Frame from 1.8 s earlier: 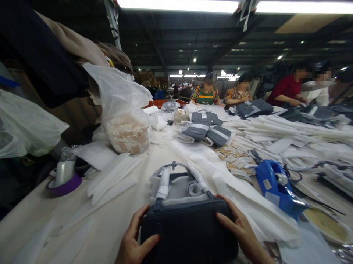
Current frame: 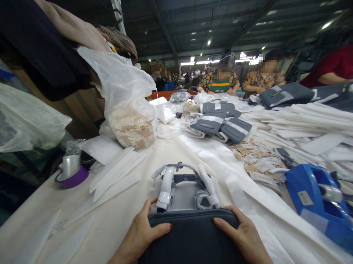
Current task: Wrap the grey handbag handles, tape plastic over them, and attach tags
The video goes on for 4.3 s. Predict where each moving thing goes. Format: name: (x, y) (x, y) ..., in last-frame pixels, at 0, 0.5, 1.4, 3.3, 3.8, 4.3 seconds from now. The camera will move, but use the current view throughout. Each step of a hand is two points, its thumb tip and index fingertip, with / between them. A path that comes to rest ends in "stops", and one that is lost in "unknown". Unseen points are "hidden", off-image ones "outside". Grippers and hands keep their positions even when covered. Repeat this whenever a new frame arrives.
grey handbag with wrapped handles: (192, 227) (191, 231) (190, 222) (193, 222) (190, 190) hidden
left hand: (168, 221)/(160, 201) (165, 223)/(152, 221) (159, 225)/(170, 198) (190, 176)/(189, 178) (185, 177)/(187, 178) unknown
right hand: (214, 216)/(217, 213) (217, 226)/(224, 220) (220, 222)/(209, 206) (213, 216)/(215, 212) (204, 212)/(212, 204) outside

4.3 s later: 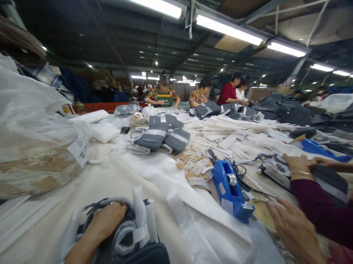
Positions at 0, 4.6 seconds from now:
right hand: (266, 211)/(260, 206) (100, 260)/(80, 263)

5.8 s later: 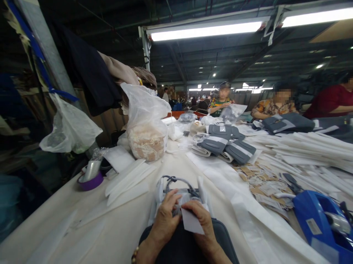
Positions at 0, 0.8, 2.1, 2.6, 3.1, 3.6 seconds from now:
translucent plastic strip: (189, 214) (181, 227) (184, 262) outside outside (186, 253)
left hand: (175, 210)/(183, 194) (183, 241)/(188, 233) outside/(190, 256) outside/(189, 251) outside/(190, 245) outside/(191, 254)
right hand: (187, 209)/(182, 207) (187, 250)/outside outside outside outside outside

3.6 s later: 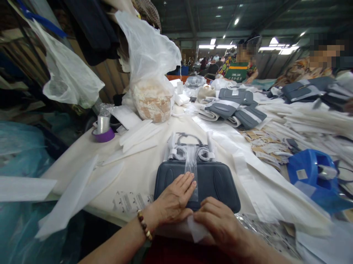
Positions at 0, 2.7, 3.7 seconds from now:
translucent plastic strip: (192, 183) (188, 175) (190, 182)
piece of clear tape: hidden (313, 223) (189, 167)
left hand: (190, 211)/(195, 186) (186, 199)/(196, 193) (190, 200)/(194, 190)
right hand: (199, 220)/(193, 225) outside/(347, 246) (192, 165)/(193, 161)

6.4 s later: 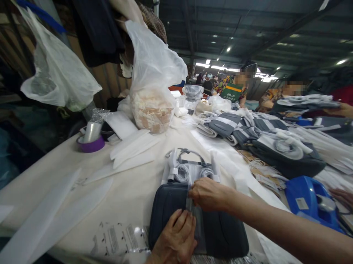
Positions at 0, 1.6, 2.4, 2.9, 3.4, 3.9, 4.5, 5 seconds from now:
translucent plastic strip: (195, 207) (200, 225) stops
brown and white hang tags on string: hidden hidden (283, 167) (293, 171) (282, 187) (269, 223) outside outside
right hand: (198, 201)/(197, 203) (250, 185)/(244, 178) (287, 164)/(283, 172) (304, 167)/(289, 169) (297, 204)/(279, 189) (280, 240)/(258, 216) outside/(270, 235) (272, 243)/(251, 239)

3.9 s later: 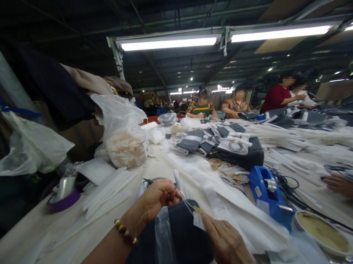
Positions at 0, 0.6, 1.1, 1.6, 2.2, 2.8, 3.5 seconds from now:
brown and white hang tags on string: (199, 218) (178, 249) (183, 251) outside (177, 211) (167, 182) (168, 185)
left hand: (175, 194)/(174, 194) (177, 200)/(175, 202) (179, 213)/(177, 213) (184, 233)/(182, 239) (170, 196)/(169, 197) (164, 180)/(161, 177) (165, 183)/(166, 179)
right hand: (215, 230)/(199, 216) (194, 259)/(192, 226) (181, 230)/(178, 235) (190, 238)/(192, 239) (172, 195)/(174, 204) (172, 165)/(175, 168) (165, 180)/(167, 179)

